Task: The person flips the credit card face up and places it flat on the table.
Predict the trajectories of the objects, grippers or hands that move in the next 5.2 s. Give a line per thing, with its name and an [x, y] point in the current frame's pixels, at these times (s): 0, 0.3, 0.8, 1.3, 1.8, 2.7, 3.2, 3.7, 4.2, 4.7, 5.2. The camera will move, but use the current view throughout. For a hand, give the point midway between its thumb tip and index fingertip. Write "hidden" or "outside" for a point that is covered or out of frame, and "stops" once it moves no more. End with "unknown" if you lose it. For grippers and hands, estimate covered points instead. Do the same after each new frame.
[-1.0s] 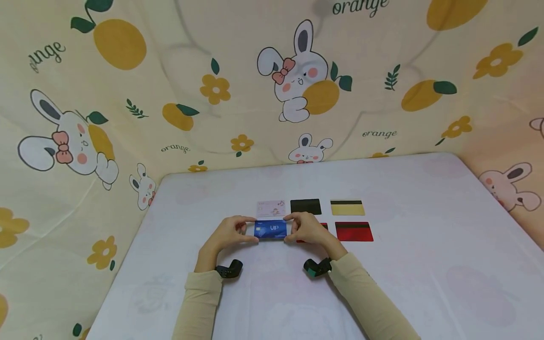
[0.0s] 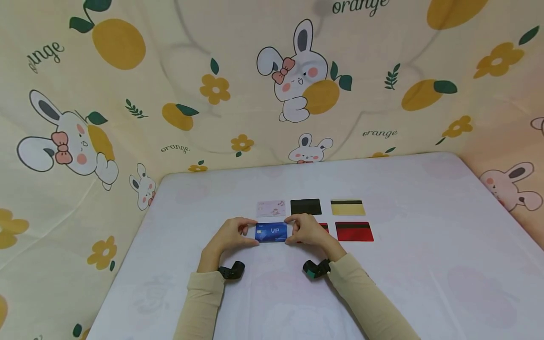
left hand: [264, 234] [263, 234] [264, 234] [264, 234] [262, 234] [278, 224] [292, 214] [297, 209] stops
right hand: [290, 232] [290, 232] [290, 232] [289, 232] [289, 232] [296, 223] [309, 213] [321, 207] stops

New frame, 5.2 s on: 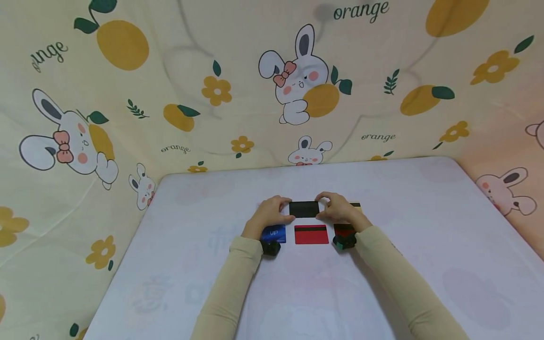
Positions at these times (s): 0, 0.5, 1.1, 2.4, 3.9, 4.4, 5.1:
left hand: [298, 209] [298, 211] [297, 210] [299, 208] [306, 204] stops

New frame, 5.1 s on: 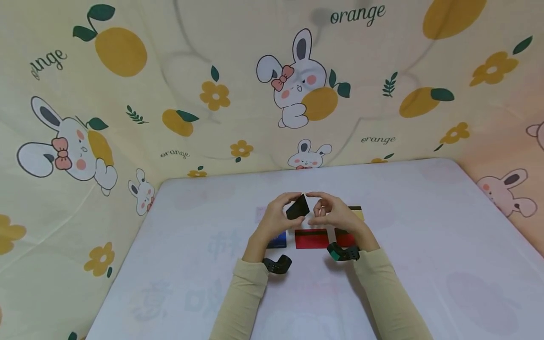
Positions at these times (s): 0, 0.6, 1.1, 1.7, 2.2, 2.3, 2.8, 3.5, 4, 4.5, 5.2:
left hand: [308, 206] [304, 200] [306, 199] [304, 196] [301, 195] [299, 195] [298, 196] [298, 200] [298, 203] [300, 203] [301, 210]
right hand: [312, 209] [308, 210] [306, 215] [307, 215] [309, 212] [310, 210] [312, 210] [319, 208] [323, 207] stops

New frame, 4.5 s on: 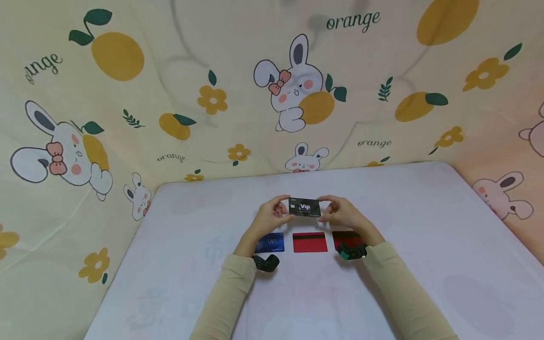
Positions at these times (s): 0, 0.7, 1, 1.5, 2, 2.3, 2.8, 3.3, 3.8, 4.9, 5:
left hand: [297, 207] [298, 213] [297, 215] [298, 216] [298, 216] [297, 216] [298, 216] [298, 216] [297, 216] [303, 237] [302, 238]
right hand: [322, 210] [323, 213] [321, 214] [322, 215] [322, 215] [322, 215] [321, 214] [321, 214] [322, 213] [325, 234] [325, 235]

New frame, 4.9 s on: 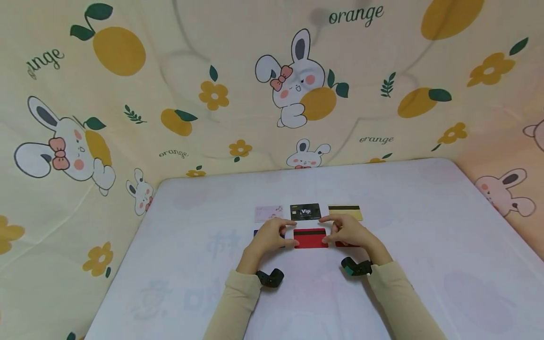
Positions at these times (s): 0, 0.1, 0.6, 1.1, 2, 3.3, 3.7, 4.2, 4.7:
red card with red and white front: [310, 238] [310, 238] [311, 238] [310, 238] [310, 237] [310, 228] stops
left hand: [304, 234] [303, 235] [304, 239] [303, 239] [303, 237] [302, 233] [302, 233] [309, 227] [317, 227]

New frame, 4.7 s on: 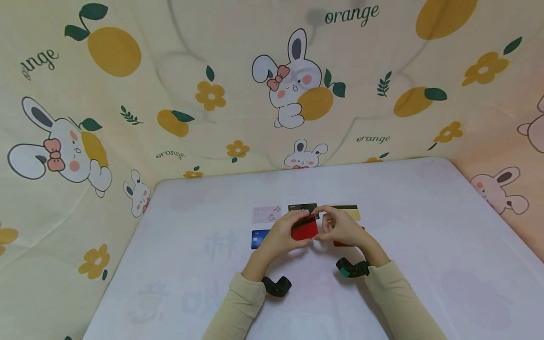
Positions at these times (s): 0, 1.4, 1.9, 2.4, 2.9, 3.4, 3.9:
left hand: [315, 227] [312, 221] [311, 218] [311, 215] [310, 213] [309, 212] [306, 210]
right hand: [318, 227] [318, 224] [316, 225] [310, 227] [308, 230] [309, 230] [311, 227]

